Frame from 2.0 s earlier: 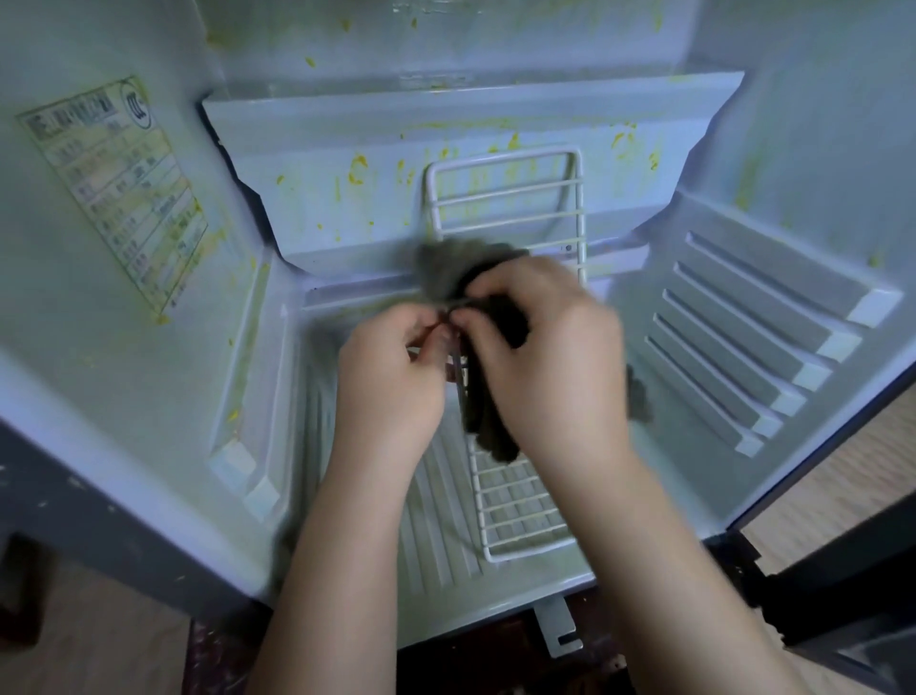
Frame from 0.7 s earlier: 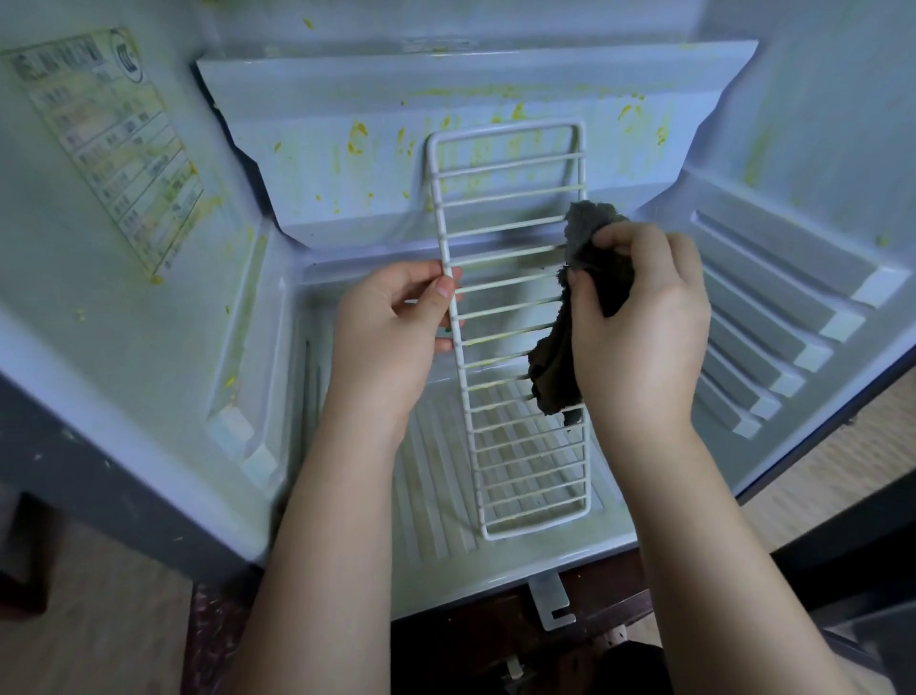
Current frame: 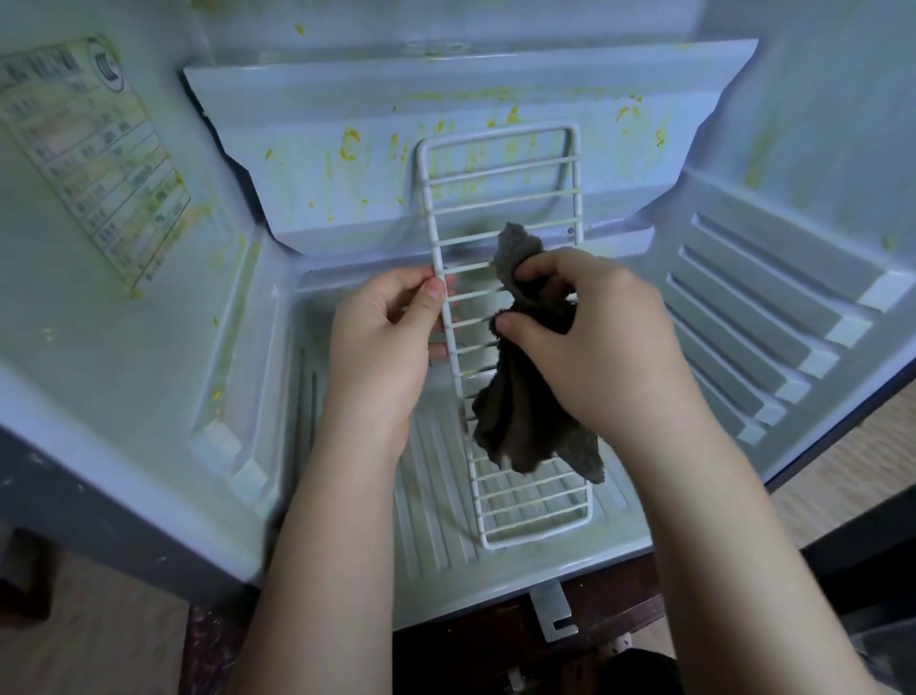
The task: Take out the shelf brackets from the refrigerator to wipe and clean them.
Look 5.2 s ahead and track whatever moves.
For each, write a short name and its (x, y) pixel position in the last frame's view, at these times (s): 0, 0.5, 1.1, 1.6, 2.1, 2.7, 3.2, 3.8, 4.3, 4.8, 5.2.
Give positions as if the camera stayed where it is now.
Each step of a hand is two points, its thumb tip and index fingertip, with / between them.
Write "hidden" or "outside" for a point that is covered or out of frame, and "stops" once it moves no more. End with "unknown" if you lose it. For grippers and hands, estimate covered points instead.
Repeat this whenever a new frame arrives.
dark gray cleaning cloth: (527, 373) (489, 376) (545, 389) (472, 397) (519, 394) (467, 396) (509, 400) (495, 417) (477, 425) (532, 425) (486, 425)
left hand: (432, 281)/(450, 269) (432, 281)/(447, 267) (440, 276)/(452, 276) (444, 276)/(453, 280) (443, 277)/(447, 272) (449, 274)/(454, 271) (446, 276)/(453, 273) (444, 275)/(451, 276) (443, 271)/(450, 270) stops
right hand: (505, 304)/(517, 259) (483, 301)/(479, 276) (572, 268)/(563, 262) (461, 303)/(446, 287) (564, 283)/(559, 265) (470, 291)/(459, 293) (556, 294)/(543, 285) (520, 315)/(517, 316) (462, 330)/(462, 332) (590, 305)/(584, 303) (487, 324)/(474, 320)

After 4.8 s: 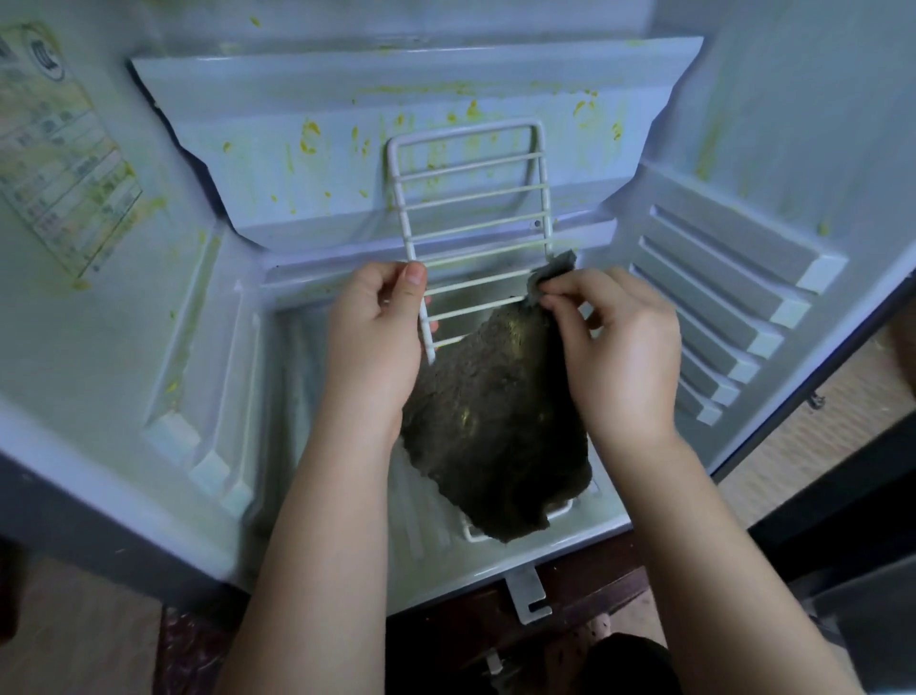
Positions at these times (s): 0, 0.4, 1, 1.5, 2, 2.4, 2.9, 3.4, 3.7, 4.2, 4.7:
white wire shelf rack: (494, 338) (493, 338) (476, 316) (468, 310) stops
dark gray cleaning cloth: (501, 413) (455, 414) (485, 423) (423, 418) (491, 416) (430, 426) (492, 414) (447, 427) (469, 422) (433, 431) (472, 430)
left hand: (408, 261)/(424, 271) (413, 260)/(424, 272) (391, 253)/(402, 256) (400, 254)/(395, 264) (413, 268)/(404, 277) (416, 266)/(405, 282) (413, 266)/(403, 285) (413, 265)/(405, 285) (413, 266)/(412, 284) (409, 267)/(399, 295) (410, 266)/(399, 297)
right hand: (554, 294)/(548, 292) (454, 315)/(441, 311) (524, 325)/(519, 319) (416, 316)/(412, 319) (529, 294)/(526, 287) (425, 319)/(413, 317) (519, 301)/(511, 288) (445, 316)/(435, 312) (521, 328)/(513, 322) (422, 336)/(425, 350) (481, 332)/(471, 328)

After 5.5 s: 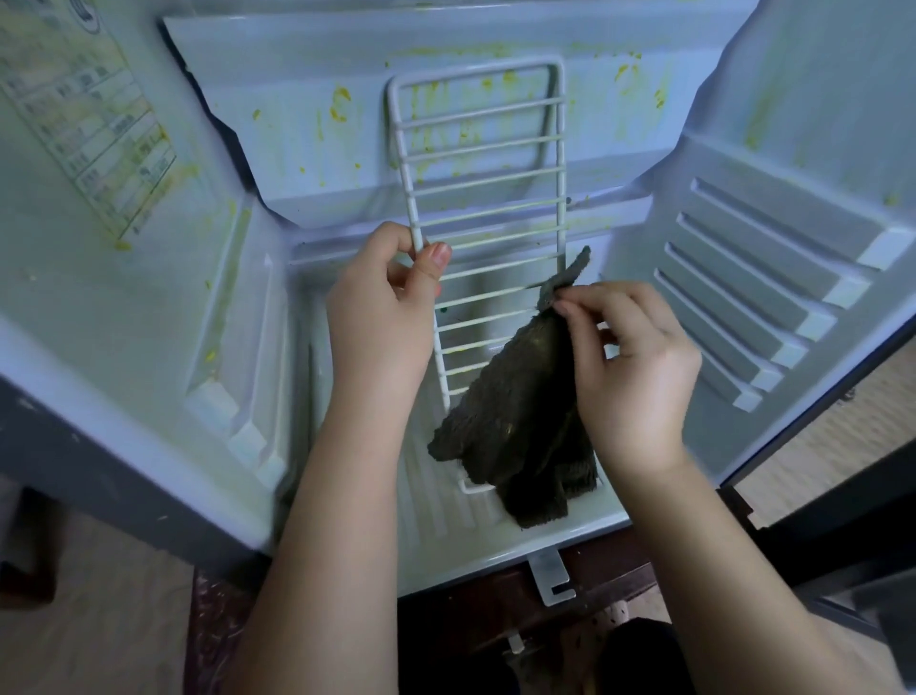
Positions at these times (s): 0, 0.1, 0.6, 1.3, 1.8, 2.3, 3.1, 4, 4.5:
dark gray cleaning cloth: (522, 401) (506, 411) (464, 409) (538, 419) (539, 434) (485, 412) (501, 425) (563, 470) (563, 474)
left hand: (437, 240)/(431, 269) (438, 238)/(430, 267) (436, 240)/(427, 269) (439, 238)/(433, 267) (439, 237)/(435, 266) (460, 277)/(455, 299) (460, 280)/(464, 310) stops
right hand: (577, 298)/(570, 297) (547, 319)/(541, 315) (463, 350)/(460, 352) (544, 369)/(551, 330) (547, 384)/(541, 363) (461, 385)/(448, 378) (517, 383)/(506, 383) (577, 436)/(600, 428) (585, 488)/(568, 433)

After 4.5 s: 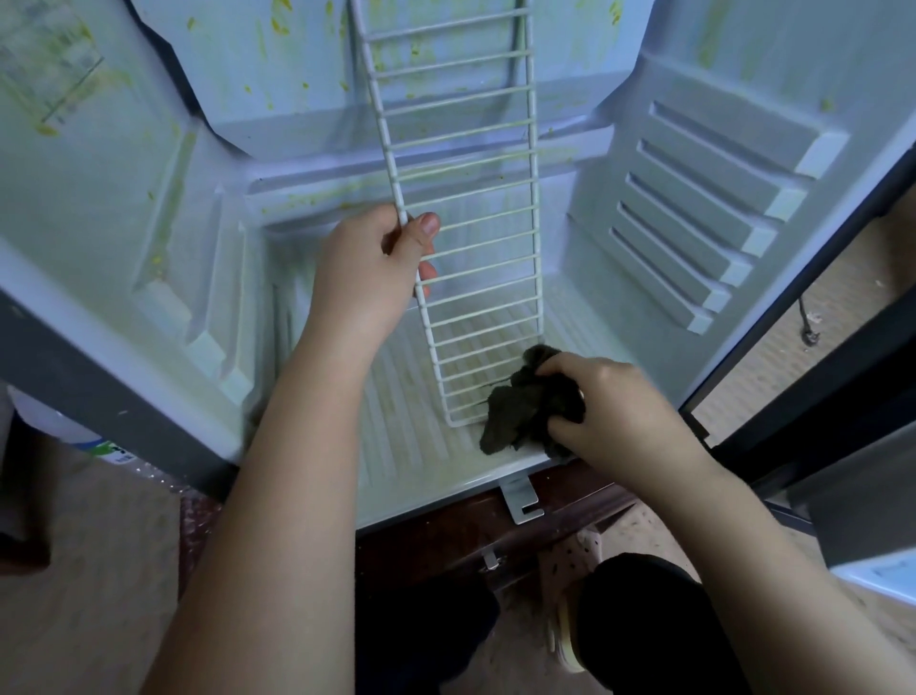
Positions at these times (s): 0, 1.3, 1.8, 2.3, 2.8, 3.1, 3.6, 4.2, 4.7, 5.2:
dark gray cleaning cloth: (530, 403) (462, 348) (497, 353) (511, 362) (449, 406) (492, 398) (463, 412) (506, 401) (543, 395) (478, 414)
left hand: (424, 213)/(427, 241) (426, 202)/(429, 235) (423, 204)/(423, 235) (424, 208)/(428, 235) (464, 330)/(440, 353) (449, 329)/(443, 345) (453, 319)/(444, 334) (459, 318)/(454, 332) stops
right hand: (550, 413)/(535, 365) (445, 365)/(429, 318) (516, 345)/(503, 312) (537, 336)/(533, 316) (454, 403)/(453, 368) (508, 372)/(497, 356) (457, 406)/(442, 385) (498, 408)/(485, 386) (551, 387)/(537, 369) (462, 417)/(467, 404)

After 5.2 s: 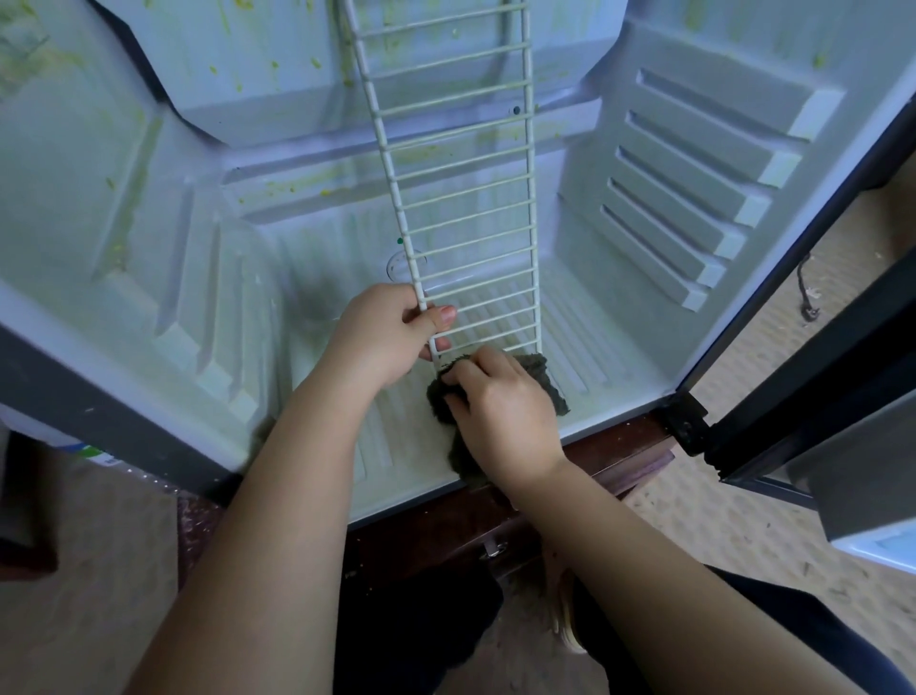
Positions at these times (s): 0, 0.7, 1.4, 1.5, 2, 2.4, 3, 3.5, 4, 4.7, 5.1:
white wire shelf rack: (465, 191) (465, 189) (472, 191) (470, 189) (469, 192) (503, 199) (464, 183) (454, 158) (443, 153) (442, 146) (449, 168)
dark gray cleaning cloth: (472, 401) (471, 218) (474, 163) (442, 134) (555, 222) (558, 270) (503, 275) (578, 162) outside (531, 89) (516, 272)
left hand: (447, 303)/(447, 318) (406, 217)/(418, 207) (411, 212)/(429, 221) (408, 214)/(420, 237) (403, 221)/(423, 226) (425, 213)/(451, 199) (474, 59)/(451, 69) (360, 67)/(378, 45) (359, 84)/(380, 115) (367, 66)/(395, 41) (354, 80)/(379, 49)
right hand: (457, 406)/(460, 392) (472, 207)/(487, 141) (488, 168)/(481, 96) (423, 166)/(413, 97) (588, 189)/(587, 138) (557, 222)/(568, 194) (469, 266)/(486, 246) (606, 130)/(616, 46) outside outside (530, 242)/(513, 206)

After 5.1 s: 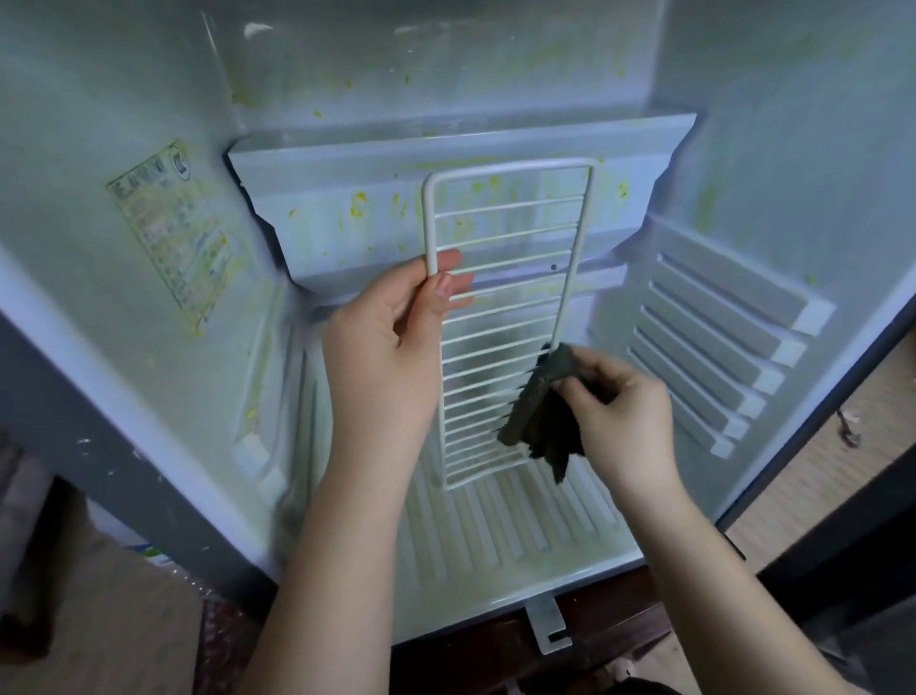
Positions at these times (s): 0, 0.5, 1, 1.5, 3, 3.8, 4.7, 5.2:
white wire shelf rack: (499, 328) (494, 326) (491, 326) (516, 340) (542, 355) (569, 354) (520, 358) (515, 338)
dark gray cleaning cloth: (551, 410) (538, 374) (540, 384) (550, 381) (523, 332) (534, 352) (562, 346) (481, 358)
left hand: (435, 274)/(457, 256) (429, 273)/(454, 268) (426, 286)/(438, 295) (458, 294)/(467, 290) (476, 314)/(499, 305) (497, 319)/(510, 311) (463, 313)/(478, 307) (445, 286)/(467, 294)
right hand: (564, 383)/(551, 353) (555, 340)/(546, 312) (562, 352)/(554, 315) (574, 348)/(564, 321) (525, 301)/(521, 250) (554, 276)/(547, 269) (582, 316)/(582, 273) (494, 352)/(485, 289)

